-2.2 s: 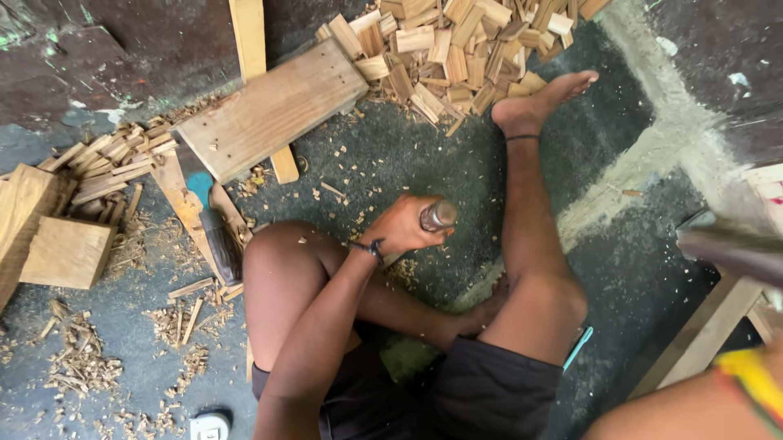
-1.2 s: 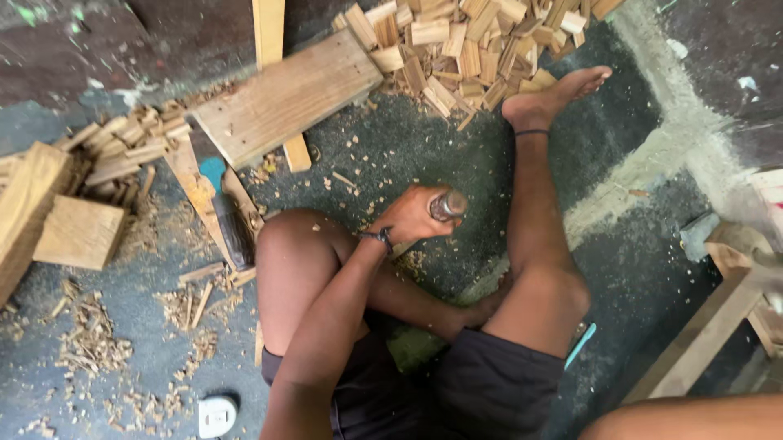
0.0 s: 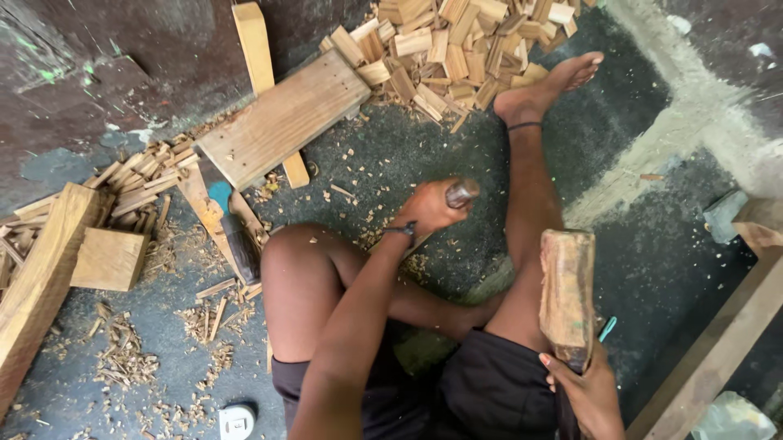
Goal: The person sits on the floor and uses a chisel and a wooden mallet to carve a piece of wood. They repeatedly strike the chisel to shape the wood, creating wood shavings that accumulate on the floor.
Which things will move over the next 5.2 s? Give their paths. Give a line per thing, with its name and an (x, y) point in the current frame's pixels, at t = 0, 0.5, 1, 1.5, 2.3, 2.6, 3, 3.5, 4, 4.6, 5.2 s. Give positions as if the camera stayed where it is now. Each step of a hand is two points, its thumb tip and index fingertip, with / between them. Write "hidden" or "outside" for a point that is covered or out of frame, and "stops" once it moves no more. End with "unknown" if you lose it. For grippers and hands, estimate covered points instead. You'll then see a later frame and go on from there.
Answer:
metal-capped chisel: (461, 193) (471, 260) (422, 193) (429, 205) (439, 200) (428, 197) (456, 207) (457, 214) (445, 207) (449, 200) (444, 209)
wooden mallet with dark handle: (568, 293) (575, 295) (573, 298) (587, 296) (589, 293) (592, 295) (591, 300) (585, 293) (614, 301) (725, 261) (652, 166)
left hand: (464, 212)/(461, 196) (470, 264)/(466, 247) (447, 204)/(434, 199) (440, 220)/(433, 209) (448, 212)/(452, 193) (440, 212)/(440, 191) (460, 236)/(471, 212) (464, 238)/(470, 216) (454, 230)/(452, 207) (459, 225)/(456, 203) (452, 231)/(451, 216)
right hand: (543, 356)/(563, 339) (549, 356)/(566, 338) (555, 359)/(565, 342) (563, 354)/(563, 342) (568, 354)/(566, 346) (571, 357)/(569, 346) (568, 360)/(566, 348) (563, 356)/(563, 348) (565, 357)/(596, 336) (590, 74)/(587, 76) (557, 243)/(636, 201)

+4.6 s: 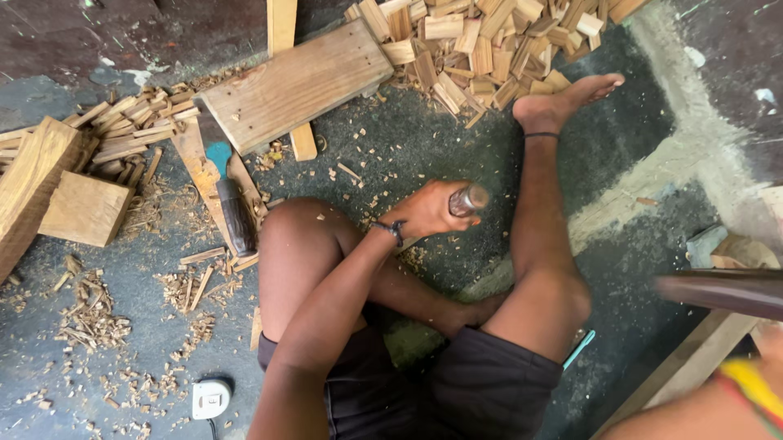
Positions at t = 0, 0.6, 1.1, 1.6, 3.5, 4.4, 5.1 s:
metal-capped chisel: (467, 200) (460, 209) (446, 222) (435, 209) (435, 204) (452, 199) (458, 194)
wooden mallet with dark handle: (732, 292) (697, 196) (499, 213) (513, 175) hidden (618, 335) (623, 336)
left hand: (475, 228)/(473, 204) (466, 233)/(467, 217) (463, 236)/(464, 211) (445, 232)/(440, 219) (457, 218)/(445, 198) (471, 219)/(458, 200) (476, 213)/(459, 195)
right hand: (629, 87)/(620, 88) (583, 261)/(675, 230) (522, 277)/(563, 219) (521, 259)/(572, 199) unknown

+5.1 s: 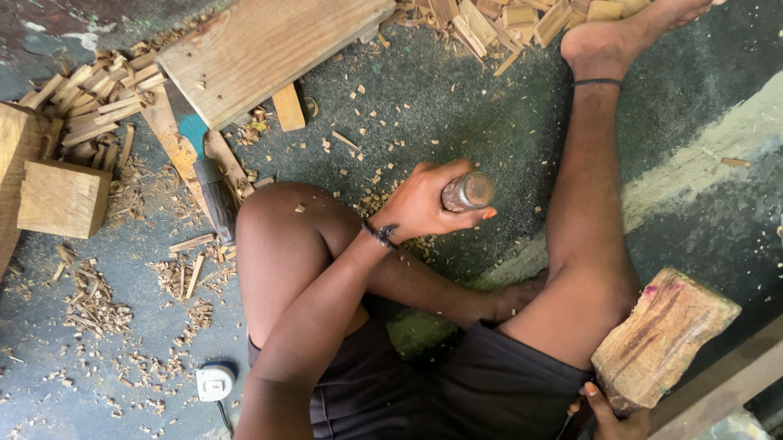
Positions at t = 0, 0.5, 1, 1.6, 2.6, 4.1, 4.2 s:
metal-capped chisel: (467, 192) (482, 212) (466, 207) (457, 206) (437, 217) (459, 231) (468, 252)
wooden mallet with dark handle: (663, 340) (748, 371) (523, 197) (760, 363) (500, 209) (612, 319) (611, 321)
left hand: (489, 219)/(469, 193) (490, 233)/(485, 202) (486, 236)/(485, 214) (467, 236)/(456, 212) (452, 245)/(461, 222) (461, 259)/(464, 237) (463, 272)/(474, 249)
right hand: outside (700, 16)/(715, 4) (565, 208)/(678, 143) (760, 318)/(775, 324) (522, 297)/(582, 237) (562, 373)/(580, 363) (561, 374)/(579, 363)

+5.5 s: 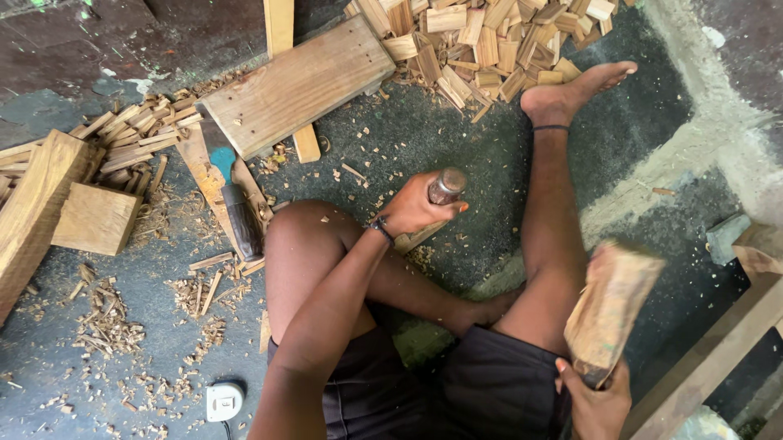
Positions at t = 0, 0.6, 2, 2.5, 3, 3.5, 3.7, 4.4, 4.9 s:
metal-capped chisel: (447, 186) (462, 192) (401, 204) (428, 215) (439, 204) (457, 211) (461, 208) (454, 222) (444, 210)
wooden mallet with dark handle: (612, 308) (679, 306) hidden hidden (606, 312) (694, 345) (711, 305) (666, 309) (481, 208)
left hand: (464, 213)/(459, 195) (474, 219)/(466, 198) (436, 217)/(427, 210) (454, 228)/(443, 216) (464, 223)/(446, 212) (473, 230)/(461, 209) (475, 233)/(465, 212) (465, 249)/(454, 230) (457, 242)/(454, 222)
right hand: (562, 357)/(593, 343) (573, 247)/(619, 188) unknown

